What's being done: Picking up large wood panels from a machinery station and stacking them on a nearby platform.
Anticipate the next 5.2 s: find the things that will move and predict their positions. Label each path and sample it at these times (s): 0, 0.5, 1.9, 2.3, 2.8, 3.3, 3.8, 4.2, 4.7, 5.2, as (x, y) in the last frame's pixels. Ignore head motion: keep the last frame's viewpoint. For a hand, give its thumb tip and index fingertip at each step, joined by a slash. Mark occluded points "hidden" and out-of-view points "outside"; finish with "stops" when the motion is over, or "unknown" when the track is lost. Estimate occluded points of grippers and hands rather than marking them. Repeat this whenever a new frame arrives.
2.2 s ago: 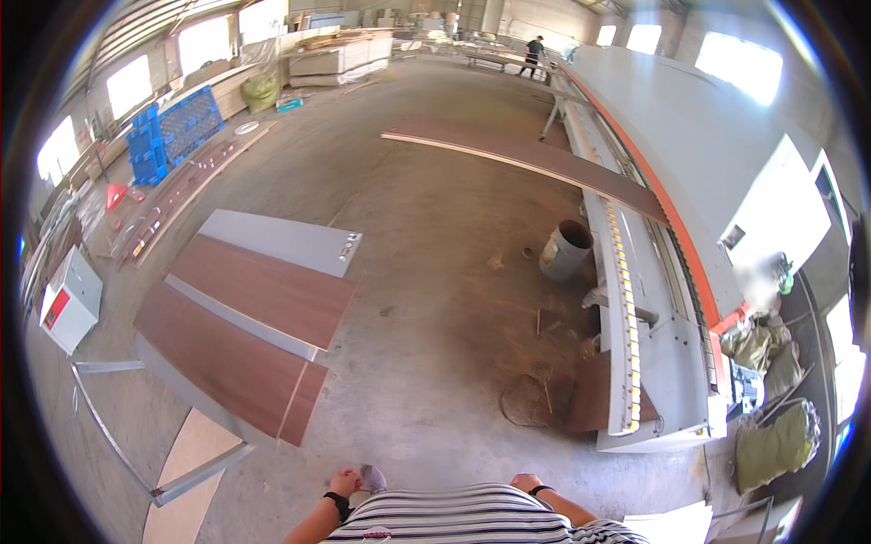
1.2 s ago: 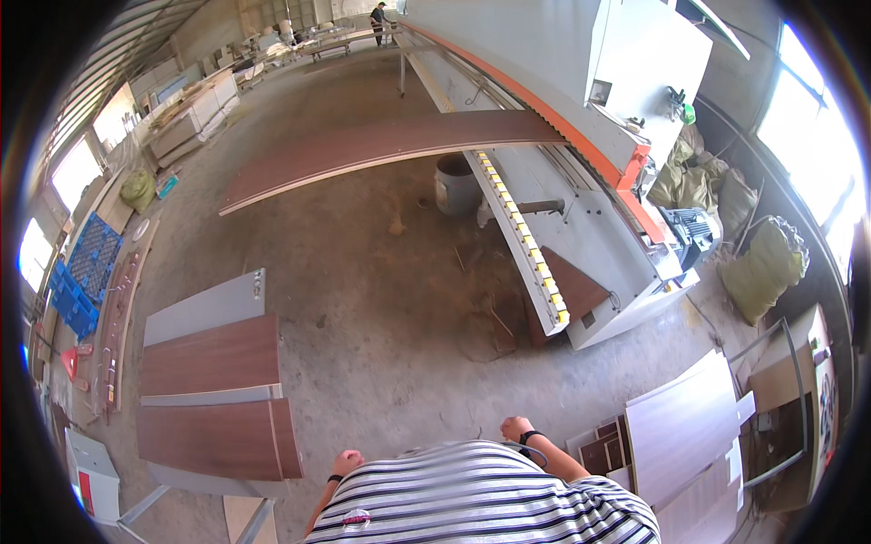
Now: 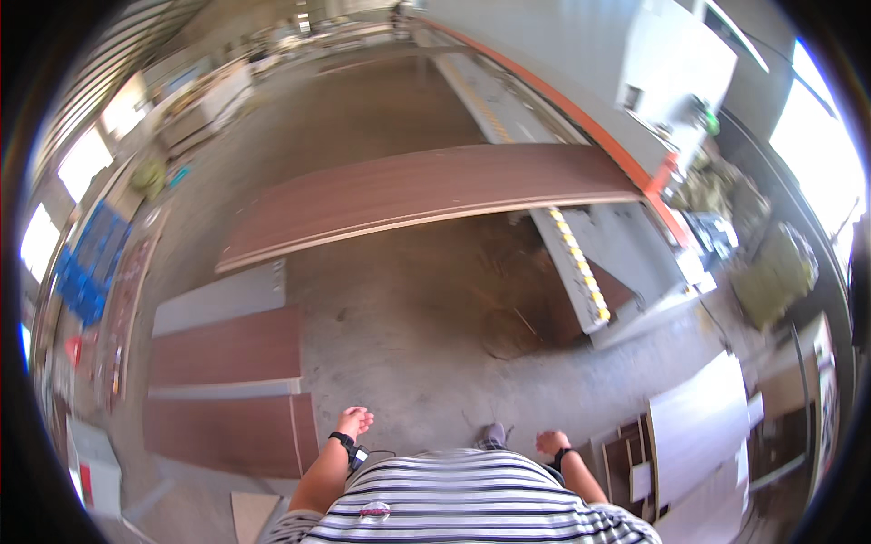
long brown wood panels, stacked pair: (422, 190) (422, 190) (344, 338) (422, 316) (514, 292) (369, 329) (244, 338) (214, 348) stops
left hand: (363, 410)/(365, 410) (366, 318)/(375, 321) (327, 413)/(341, 412) (326, 414)/(339, 413) (404, 405)/(417, 402) (329, 408)/(340, 398) (316, 380)/(320, 377) (276, 376)/(280, 382) (374, 484)/(377, 487) (388, 441)/(390, 444)
right hand: (537, 450)/(540, 445) (637, 304)/(635, 307) (574, 352)/(593, 322) (552, 355)/(563, 320) (652, 265)/(653, 277) (597, 291)/(600, 301) (394, 319)/(395, 328) (324, 317)/(326, 323) (485, 391)/(487, 397) (531, 410)/(531, 412)

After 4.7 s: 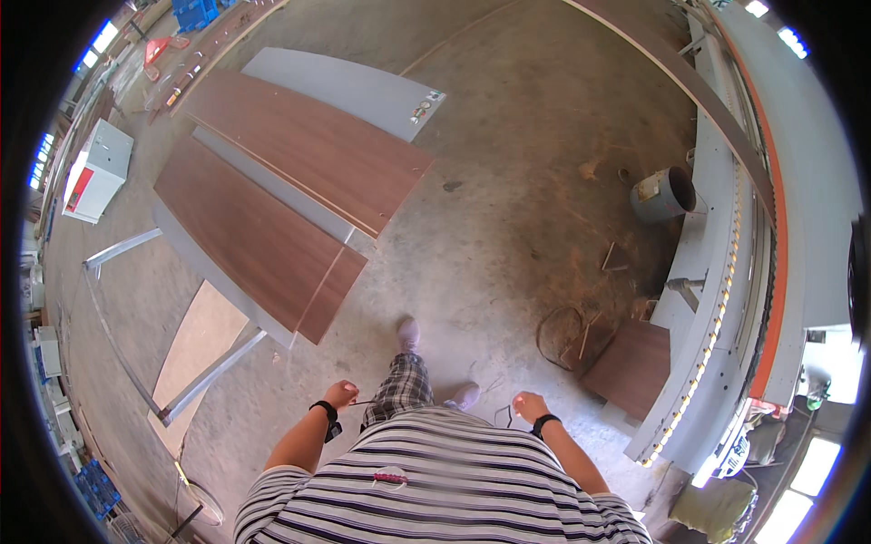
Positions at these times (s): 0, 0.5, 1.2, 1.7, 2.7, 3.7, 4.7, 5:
long brown wood panel: (687, 79) (687, 79) (687, 79) (687, 79) (687, 79) (624, 285) (473, 319) (502, 322)
left hand: (357, 389)/(356, 392) (407, 380)/(407, 382) (364, 370)/(364, 374) (371, 370)/(367, 369) (409, 332)/(407, 330) (496, 250)/(506, 257) (342, 297)/(356, 302) (376, 294)/(380, 304)
right hand: (518, 402)/(515, 406) (527, 436)/(525, 436) (508, 417)/(506, 418) (513, 441)/(510, 440) (514, 447)/(512, 449) (690, 425)/(704, 424) (566, 455)/(605, 445) (561, 467)/(603, 455)

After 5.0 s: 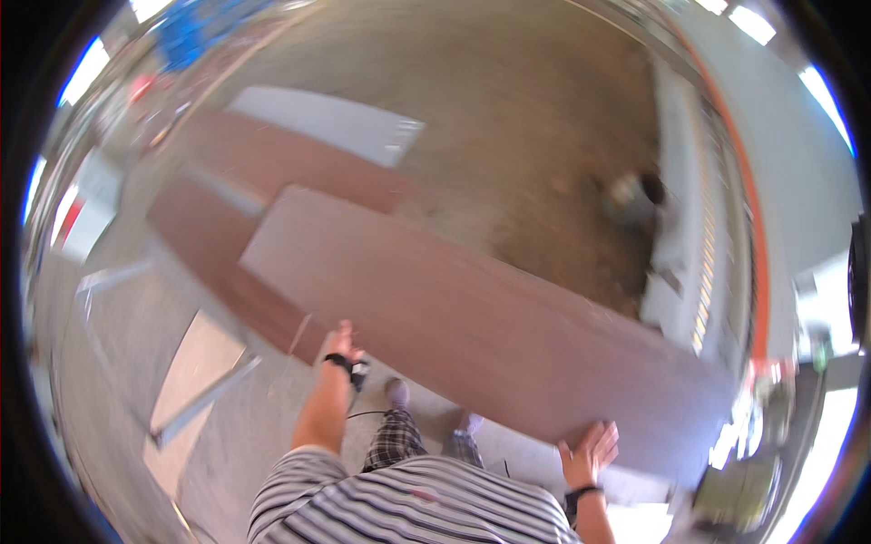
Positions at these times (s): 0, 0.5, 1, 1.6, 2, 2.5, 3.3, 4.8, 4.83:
long brown wood panel: (470, 320) (608, 389) (539, 368) (300, 268) (225, 238) stops
left hand: (345, 320)/(351, 331) (435, 390)/(440, 411) (408, 382)/(431, 380) (276, 315)/(279, 315) (284, 377)/(287, 379) (351, 433)/(352, 435) (360, 407)/(358, 409) (340, 404)/(337, 406) (342, 404)/(339, 406)
right hand: (564, 448)/(603, 425) (704, 420)/(698, 423) (668, 428)/(664, 439) (492, 349)/(493, 364) (390, 333)/(388, 326) (509, 420)/(506, 421) (500, 443)/(500, 443) (484, 460)/(483, 457) (484, 460)/(483, 457)

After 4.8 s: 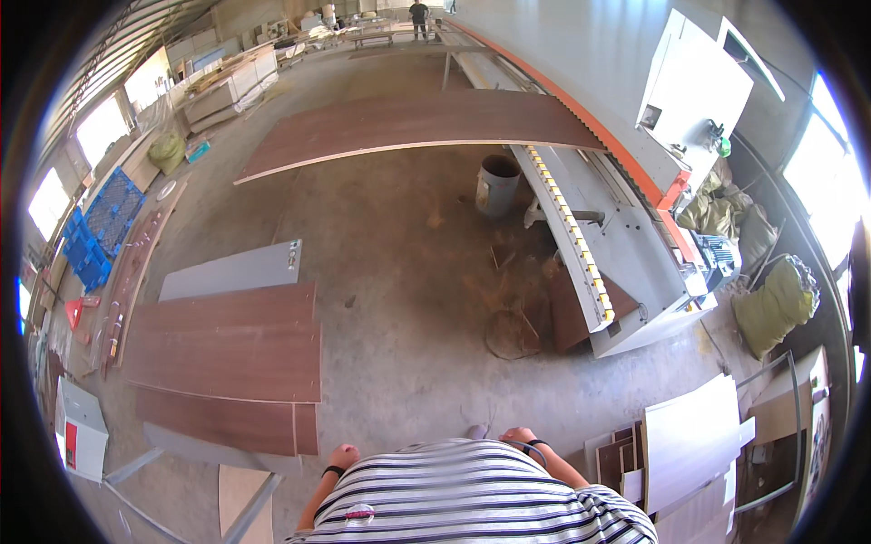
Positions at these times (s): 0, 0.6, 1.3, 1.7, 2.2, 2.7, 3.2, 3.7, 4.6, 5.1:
wide brown wood panel: (419, 121) (419, 121) (419, 121) (419, 121) (419, 121) (419, 121) (504, 294) (495, 335) (328, 362) (452, 345)
left hand: (357, 448)/(357, 452) (363, 455)/(365, 457) (345, 461)/(343, 461) (342, 453)/(340, 453) (347, 413)/(350, 412) (326, 359)/(336, 367) (303, 379)/(319, 381) (306, 434)/(324, 434) (281, 446)/(297, 446) (339, 456)/(358, 455)
right hand: (503, 442)/(503, 442) (498, 436)/(501, 437) (482, 456)/(488, 456) (492, 435)/(498, 438) (529, 419)/(529, 409) (616, 337)/(607, 341) (645, 338)/(636, 340) (658, 399)/(648, 399) (599, 435)/(582, 441) (605, 405)/(609, 397)

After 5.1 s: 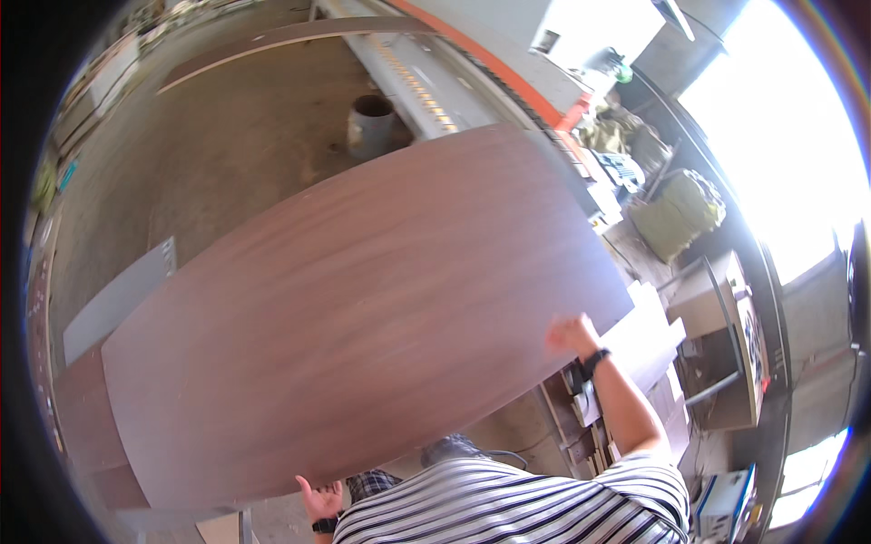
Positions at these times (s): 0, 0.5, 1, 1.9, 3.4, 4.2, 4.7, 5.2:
wide brown wood panel: (367, 320) (327, 329) (258, 359) (152, 390) stops
long brown wood panel with white label: (293, 35) (293, 35) (293, 35) (293, 35) (293, 35) (293, 35) (411, 221) (391, 282)
left hand: (296, 477)/(313, 468) (345, 458)/(355, 448) (249, 488)/(258, 484) (320, 516)/(310, 518) (285, 430)/(286, 429) (252, 269)/(265, 286) (263, 341)/(277, 337) (222, 419)/(238, 418)
right hand: (551, 341)/(552, 332) (597, 261)/(599, 259) (514, 293)/(516, 300) (359, 384)/(365, 381) (437, 399)/(443, 402) (547, 282)/(548, 282) (530, 232)/(544, 219) (485, 316)/(500, 278)

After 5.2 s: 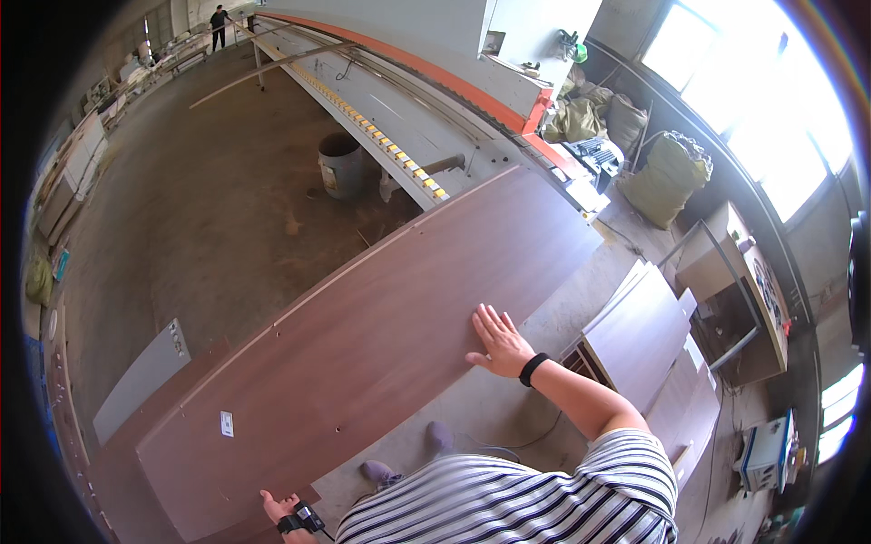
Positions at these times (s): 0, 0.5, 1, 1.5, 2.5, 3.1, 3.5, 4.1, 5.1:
long brown wood panel with white label: (374, 347) (367, 347) (349, 351) (271, 417) (188, 493) stops
left hand: (258, 487)/(272, 483) (274, 488)/(286, 486) (357, 424)/(367, 418) (315, 464)/(320, 455) (325, 522)/(320, 524) (362, 505)/(358, 506) (347, 487)/(350, 488) (323, 470)/(325, 468) (293, 275)/(299, 283)
right hand: (471, 357)/(480, 315) (449, 374)/(449, 340) (592, 208)/(590, 203) (486, 260)/(488, 269) (342, 432)/(347, 432) (447, 396)/(448, 400) (461, 387)/(463, 389) (441, 409)/(446, 407) (505, 408)/(509, 413)

